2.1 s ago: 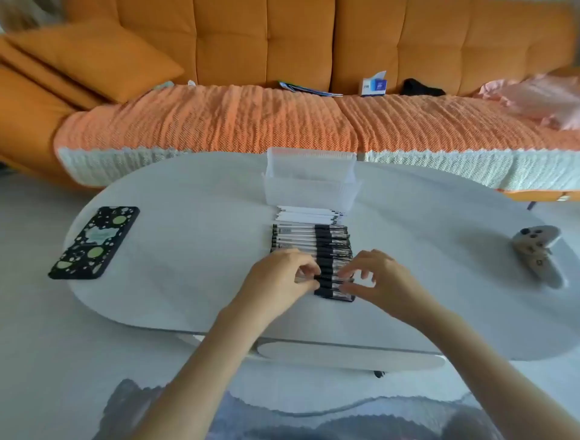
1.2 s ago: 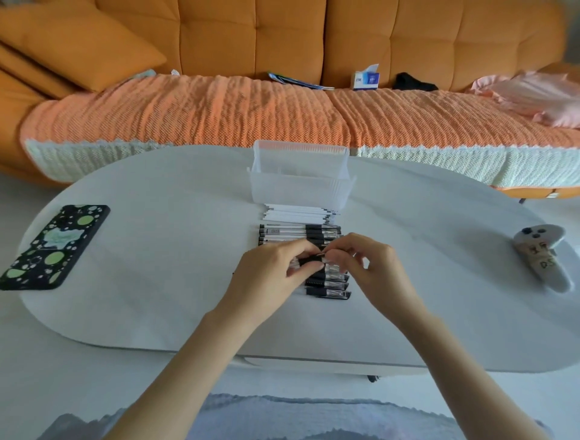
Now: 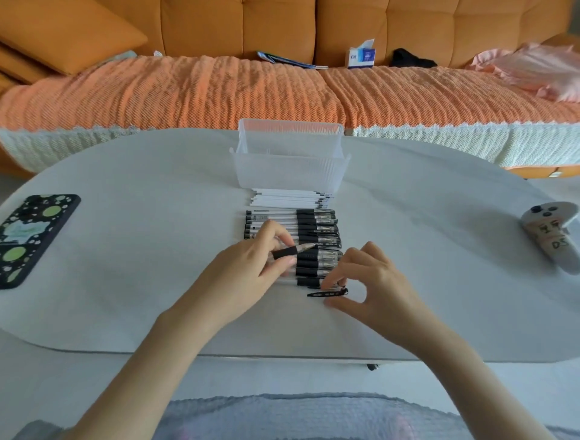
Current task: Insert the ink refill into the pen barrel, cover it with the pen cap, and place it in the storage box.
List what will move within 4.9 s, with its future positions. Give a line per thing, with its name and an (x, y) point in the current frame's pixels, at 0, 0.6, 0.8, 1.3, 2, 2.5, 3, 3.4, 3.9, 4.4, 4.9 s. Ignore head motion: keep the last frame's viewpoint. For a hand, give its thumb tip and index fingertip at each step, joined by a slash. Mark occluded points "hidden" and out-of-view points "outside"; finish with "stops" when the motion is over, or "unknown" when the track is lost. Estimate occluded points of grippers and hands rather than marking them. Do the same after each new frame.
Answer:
clear pen barrel with black grip: (275, 255) (286, 252) (291, 253) (293, 254) (293, 251) (295, 249) (286, 244) (259, 216) (297, 244) (294, 244) (307, 246)
metal pen tip cone: (306, 247) (324, 253) (329, 257) (332, 255) (334, 250) (337, 248) (374, 236) (402, 220) (370, 230) (350, 262) (349, 260)
white ink refill: hidden hidden hidden hidden hidden hidden (342, 240) (358, 215) (342, 236) (337, 231) (347, 226)
left hand: (297, 256)/(288, 246) (309, 261)/(308, 249) (315, 263)/(315, 252) (319, 270)/(312, 241) (319, 265)/(310, 242) (314, 253)/(307, 246) (297, 254)/(296, 244) (269, 222)/(267, 222) (314, 247)/(304, 257) (311, 246)/(309, 250) (325, 250)/(321, 254)
right hand: (323, 301)/(322, 289) (338, 258)/(330, 245) (327, 257)/(323, 256) (328, 257)/(327, 254) (331, 254)/(329, 247) (332, 253)/(333, 245) (368, 240)/(366, 235) (399, 221)/(397, 220) (371, 232)/(367, 231) (350, 272)/(344, 261) (361, 236)/(351, 232)

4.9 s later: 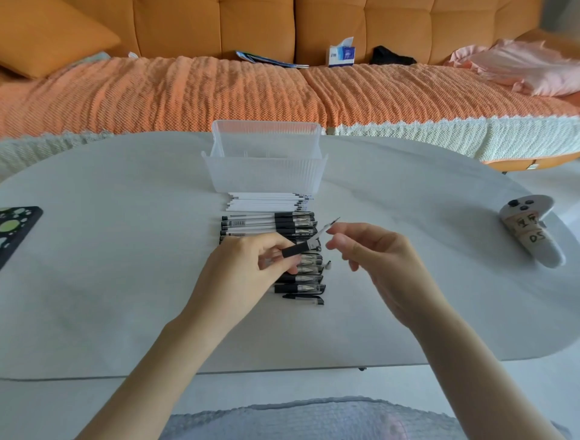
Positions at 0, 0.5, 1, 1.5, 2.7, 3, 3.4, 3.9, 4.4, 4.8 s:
clear pen barrel with black grip: (281, 253) (280, 242) (279, 242) (260, 233) (231, 223) (232, 227) (254, 239) (253, 250) (245, 257) (228, 253)
white ink refill: (323, 230) (399, 259) (395, 266) hidden (390, 260) stops
white ink refill: hidden hidden hidden (269, 195) (308, 212) (307, 216) (296, 230) (287, 239) (281, 247) (282, 248)
left hand: (300, 256)/(296, 260) (298, 245)/(296, 237) (290, 246)/(289, 251) (269, 237)/(272, 240) (242, 228)/(248, 223) (243, 233)/(249, 227) (267, 246)/(269, 236) (286, 248)/(292, 234) (286, 250)/(283, 244) (272, 242)/(266, 244)
right hand: (336, 241)/(327, 236) (395, 221)/(392, 230) (377, 223)/(383, 232) (307, 192)/(301, 192) (358, 214)/(348, 212) (359, 216)/(348, 214) (321, 226)/(311, 222) (301, 240)/(299, 230) (295, 246)/(290, 251) (323, 231)/(317, 235)

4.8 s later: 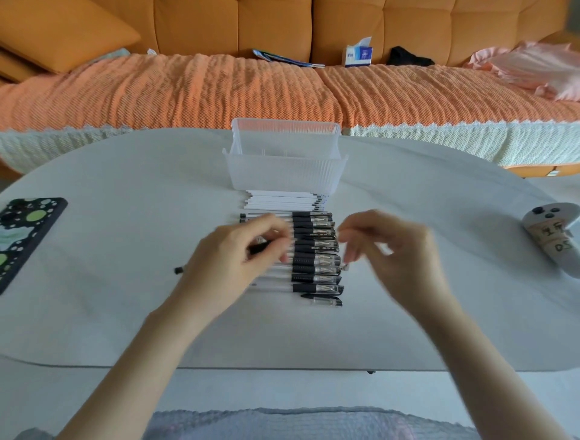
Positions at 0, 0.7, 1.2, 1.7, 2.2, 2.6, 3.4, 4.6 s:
clear pen barrel with black grip: (252, 250) (268, 256) (268, 255) (268, 257) (268, 257) (273, 259) (278, 261) (272, 254)
metal pen tip cone: (345, 267) (345, 267) (345, 267) (351, 249) (320, 250) (307, 251) stops
left hand: (297, 241)/(289, 243) (306, 251)/(300, 252) (305, 252)/(300, 251) (306, 255)/(299, 252) (309, 259)/(302, 249) (304, 263)/(304, 255) (311, 266)/(302, 256) (300, 261)/(297, 245)
right hand: (345, 232)/(340, 236) (414, 246)/(407, 244) (364, 257)/(357, 244) (351, 253)/(351, 251) (322, 257)/(322, 247) (315, 257)/(314, 250) (306, 250)/(314, 262) (319, 264)/(327, 263)

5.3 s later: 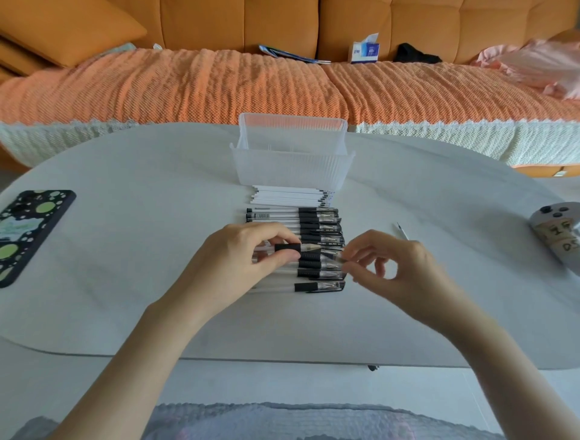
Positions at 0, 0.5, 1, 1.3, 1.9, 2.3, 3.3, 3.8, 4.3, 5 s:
clear pen barrel with black grip: (275, 248) (282, 251) (288, 255) (286, 250) (298, 150) (288, 173) stops
clear pen cap with black clip: (335, 260) (330, 250) (324, 255) (322, 250) (329, 139) (322, 174) stops
clear pen barrel with black grip: (283, 288) (283, 288) (283, 288) (283, 288) (283, 288) (288, 280) (293, 265) (280, 264) (265, 256) (289, 257)
clear pen cap with black clip: (330, 287) (330, 287) (330, 287) (330, 287) (330, 287) (329, 285) (331, 265) (330, 262) (325, 293) (324, 295)
metal pen tip cone: hidden hidden hidden hidden hidden hidden hidden hidden (306, 257) (316, 265)
left hand: (302, 255)/(300, 245) (308, 258)/(309, 246) (307, 260)/(307, 264) (307, 258)/(310, 251) (308, 249)/(306, 242) (312, 293)/(316, 269) (312, 273)/(320, 259) (330, 273)/(311, 267) (298, 266)/(289, 255) (311, 262)/(307, 260)
right hand: (345, 265)/(345, 263) (337, 251)/(333, 249) (330, 256)/(325, 254) (325, 254)/(320, 251) (332, 136)/(332, 136) (340, 134)/(334, 134) (325, 264)/(325, 266) (324, 266)/(324, 271) (316, 304)/(317, 287) (313, 267)/(314, 271)

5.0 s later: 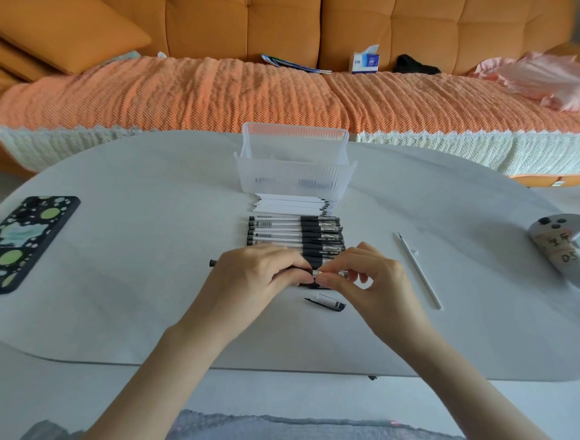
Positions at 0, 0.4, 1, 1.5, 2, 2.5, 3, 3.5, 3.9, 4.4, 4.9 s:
clear pen barrel with black grip: (295, 270) (304, 270) (289, 269) (293, 265) (281, 257) (289, 267) (291, 267) (293, 261) (299, 268) (300, 268) (294, 264)
metal pen tip cone: (318, 275) (323, 270) (328, 269) (332, 267) (339, 285) (329, 295) stops
white ink refill: hidden hidden hidden hidden (324, 254) (328, 260) (331, 266) (351, 242) (440, 257) (418, 274) hidden
left hand: (314, 272)/(309, 270) (311, 270)/(309, 260) (310, 275)/(304, 262) (302, 268)/(300, 266) (295, 263)/(291, 260) (302, 273)/(298, 268) (307, 271)/(303, 266) (311, 268)/(302, 263) (313, 274)/(308, 269) (314, 274)/(308, 268) (308, 269)/(303, 263)
right hand: (315, 276)/(317, 281) (320, 274)/(320, 274) (320, 274)/(323, 273) (325, 273)/(328, 269) (330, 289)/(333, 285) (330, 292)/(325, 283) (331, 269)/(330, 267) (393, 222)/(385, 230) (435, 207)/(440, 199) (389, 240)/(397, 235) (362, 244)/(359, 245)

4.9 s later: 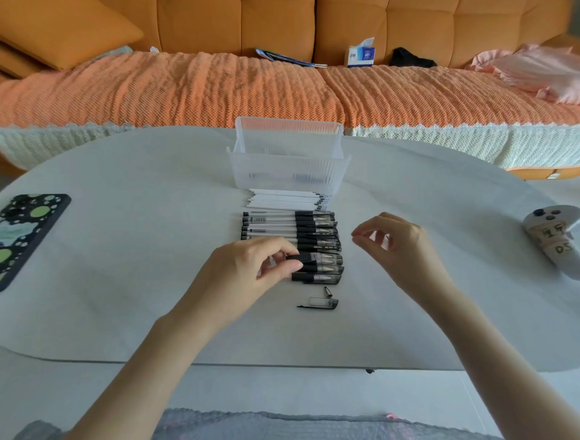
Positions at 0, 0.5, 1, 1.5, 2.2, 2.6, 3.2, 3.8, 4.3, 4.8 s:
clear pen barrel with black grip: (287, 259) (279, 254) (279, 253) (278, 252) (249, 222) (253, 223) (254, 223) (255, 227) (269, 246) (269, 253)
white ink refill: hidden hidden (283, 202) (289, 203) (332, 206) (325, 206) (324, 207) (322, 213) (307, 242) (305, 244)
left hand: (301, 264)/(296, 258) (295, 260)/(291, 256) (295, 259)/(289, 255) (294, 259)/(289, 253) (255, 226)/(257, 228) (261, 226)/(263, 227) (260, 227)/(263, 227) (261, 233)/(263, 231) (284, 253)/(280, 244) (290, 255)/(303, 239)
right hand: (356, 238)/(354, 239) (315, 201)/(311, 203) (310, 198)/(305, 198) (317, 191)/(315, 196) (387, 196)/(378, 198) (376, 198)/(366, 200) (380, 200)/(370, 201) (375, 202)/(366, 204) (325, 238)/(317, 212) (315, 242)/(315, 242)

